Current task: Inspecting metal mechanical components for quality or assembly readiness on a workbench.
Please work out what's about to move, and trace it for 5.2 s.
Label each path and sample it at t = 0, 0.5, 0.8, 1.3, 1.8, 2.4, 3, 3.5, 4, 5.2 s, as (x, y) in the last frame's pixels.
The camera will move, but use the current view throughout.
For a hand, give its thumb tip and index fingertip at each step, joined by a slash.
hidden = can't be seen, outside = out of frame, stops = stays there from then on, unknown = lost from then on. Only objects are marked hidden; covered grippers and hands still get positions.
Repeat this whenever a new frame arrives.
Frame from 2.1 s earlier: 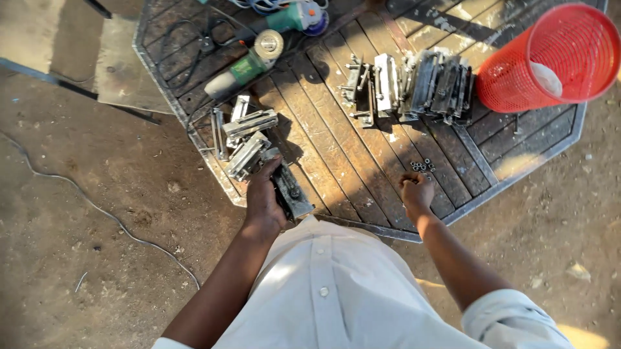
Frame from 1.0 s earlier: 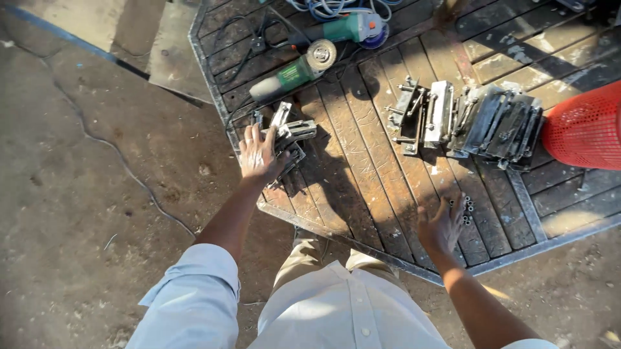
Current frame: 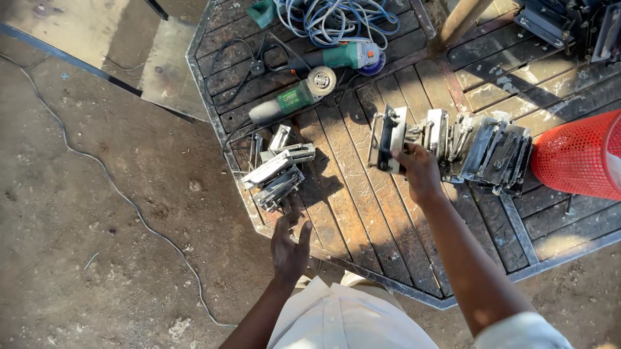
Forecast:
dark metal bracket with bolts: (390, 139) (345, 219) (329, 236) (302, 245) (317, 256) (314, 258) (317, 268) (316, 264) (319, 274) (320, 272)
left hand: (310, 223)/(299, 214) (359, 199)/(352, 196) (339, 220)/(332, 215) (327, 236)/(307, 221) (336, 252)/(313, 233) (331, 249)/(312, 232) (341, 264)/(322, 240) (335, 257)/(316, 240) (348, 269)/(324, 250) (341, 265)/(320, 247)
right hand: (392, 150)/(398, 148) (349, 227)/(339, 215) (351, 238)/(338, 232) (352, 231)/(343, 228) (349, 239)/(348, 235) (354, 234)/(348, 234) (354, 237)/(349, 237) (354, 247)/(355, 230) (355, 245)/(351, 237) (365, 242)/(355, 239)

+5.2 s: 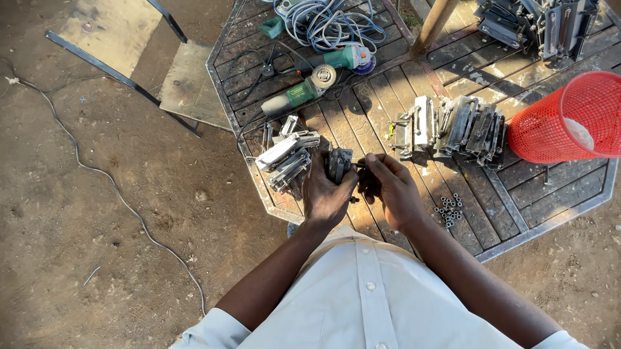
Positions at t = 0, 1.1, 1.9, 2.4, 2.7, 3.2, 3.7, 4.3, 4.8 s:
dark metal bracket with bolts: (338, 173) (331, 166) (322, 162) stops
left hand: (355, 168)/(336, 162) (350, 160)/(333, 159) (339, 150)/(325, 151) (342, 154)/(328, 155) (340, 153)/(326, 154) stops
right hand: (371, 161)/(363, 163) (371, 154)/(360, 167) (352, 180)/(349, 181) (347, 192)/(345, 183) (348, 188)/(347, 182) (346, 179)/(342, 187) (347, 185)/(344, 179) (347, 180)/(345, 188) (346, 185)/(347, 178)

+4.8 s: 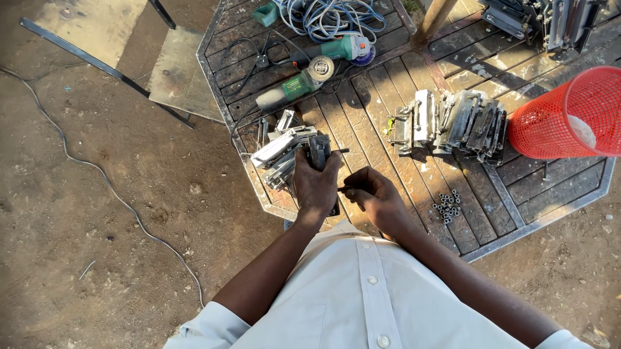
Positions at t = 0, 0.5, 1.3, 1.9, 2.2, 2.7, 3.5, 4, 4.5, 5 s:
dark metal bracket with bolts: (320, 163) (320, 163) (320, 164) (321, 164) (323, 163) (323, 166) (339, 187) (345, 189) stops
left hand: (340, 155)/(324, 156) (341, 152)/(326, 156) (343, 152)/(327, 153) (344, 152)/(328, 152) (348, 152)/(328, 152) (348, 154)/(330, 152) (336, 157)/(334, 153) (346, 153)/(346, 156) (339, 150)/(341, 154) (345, 151)/(347, 155)
right hand: (345, 190)/(346, 183) (350, 181)/(344, 187) (356, 193)/(349, 185) (354, 188)/(350, 180) (352, 186)/(349, 187) (358, 184)/(351, 182) (360, 147)/(354, 160) (360, 145)/(352, 162) (354, 153)/(351, 157) (364, 150)/(351, 152)

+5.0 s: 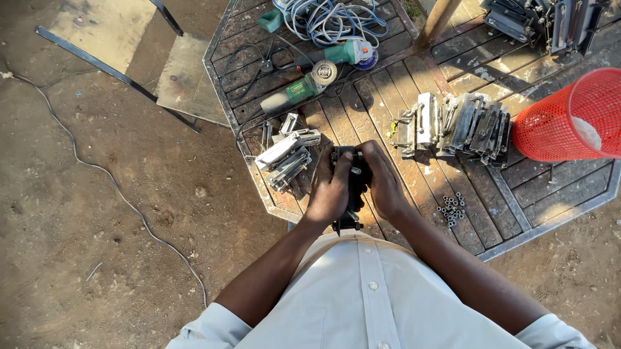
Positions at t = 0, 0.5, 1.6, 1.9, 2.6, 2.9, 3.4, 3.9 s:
dark metal bracket with bolts: (350, 187) (350, 187) (348, 185) (347, 185) (348, 184) (349, 186) (342, 187) (325, 182)
left hand: (346, 150)/(348, 154) (351, 151)/(352, 155) (346, 148)/(344, 148) (350, 148)/(352, 150) (351, 147)/(348, 148) (343, 151)/(344, 155) (338, 151)/(341, 155) (294, 147)/(299, 158)
right hand: (365, 149)/(352, 151) (360, 165)/(353, 154) (358, 156)/(348, 148) (358, 157)/(347, 148) (365, 148)/(348, 150) (358, 145)/(356, 158) (365, 154)/(362, 165) (345, 187)/(342, 207)

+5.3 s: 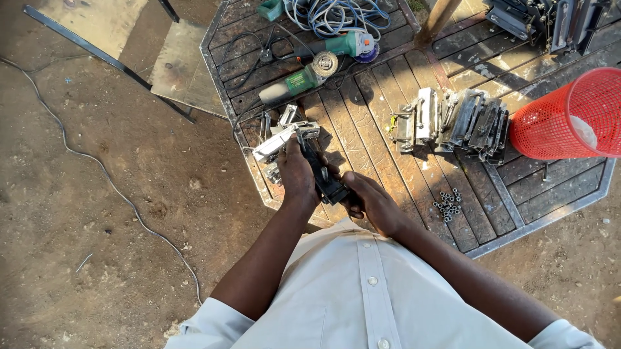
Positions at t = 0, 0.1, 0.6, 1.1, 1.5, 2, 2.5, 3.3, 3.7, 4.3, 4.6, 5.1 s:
left hand: (298, 136)/(307, 145) (298, 136)/(307, 145) (303, 138)/(309, 146) (299, 138)/(313, 147) (296, 147)/(306, 153) (294, 145)/(305, 152) (295, 137)/(301, 147) (288, 149)/(296, 154) (293, 146)/(303, 152) (286, 141)/(293, 149) (284, 145)/(291, 152) (290, 147)/(293, 150)
right hand: (348, 181)/(338, 192) (346, 186)/(339, 191) (347, 187)/(345, 192) (348, 195)/(342, 194) (347, 185)/(342, 196) (348, 186)/(342, 195) (352, 181)/(344, 193) (350, 186)/(343, 190) (346, 187)/(338, 194) (353, 174)/(341, 193) (350, 187)/(340, 194) (343, 185)/(346, 190)

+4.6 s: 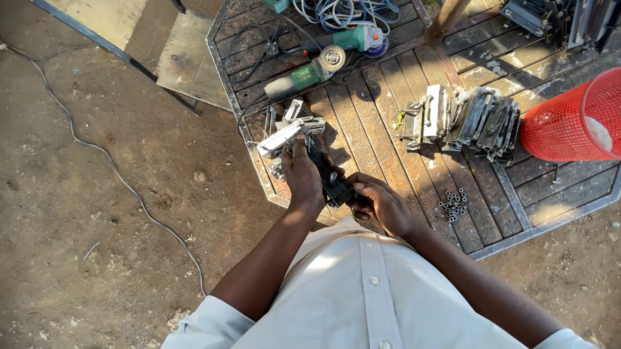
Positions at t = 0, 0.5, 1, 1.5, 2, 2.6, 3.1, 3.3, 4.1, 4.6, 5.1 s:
dark metal bracket with bolts: (327, 174) (323, 176) (319, 180) (321, 199) (351, 199) (319, 171) (310, 171) stops
silver and dark metal bracket: (436, 111) (436, 111) (436, 111) (436, 111) (436, 111) (436, 111) (436, 111) (433, 101) (423, 124) (383, 150) (358, 154)
left hand: (288, 142)/(295, 149) (294, 144)/(297, 147) (303, 146)/(292, 151) (321, 162)/(311, 168) (374, 157)/(363, 165) (341, 170)/(335, 151) (337, 180)/(329, 157) (343, 190)/(332, 169) (347, 147)/(348, 155) (370, 133)/(389, 137) (379, 155)/(361, 140)
right hand: (354, 186)/(344, 193) (346, 184)/(350, 189) (361, 180)/(356, 185) (454, 206)/(454, 200) (483, 201)/(483, 194) (457, 191)/(484, 188) (425, 132)/(442, 112) (425, 111)/(443, 98) (442, 112)/(425, 105) (397, 135)/(388, 119) (397, 140)/(382, 128)

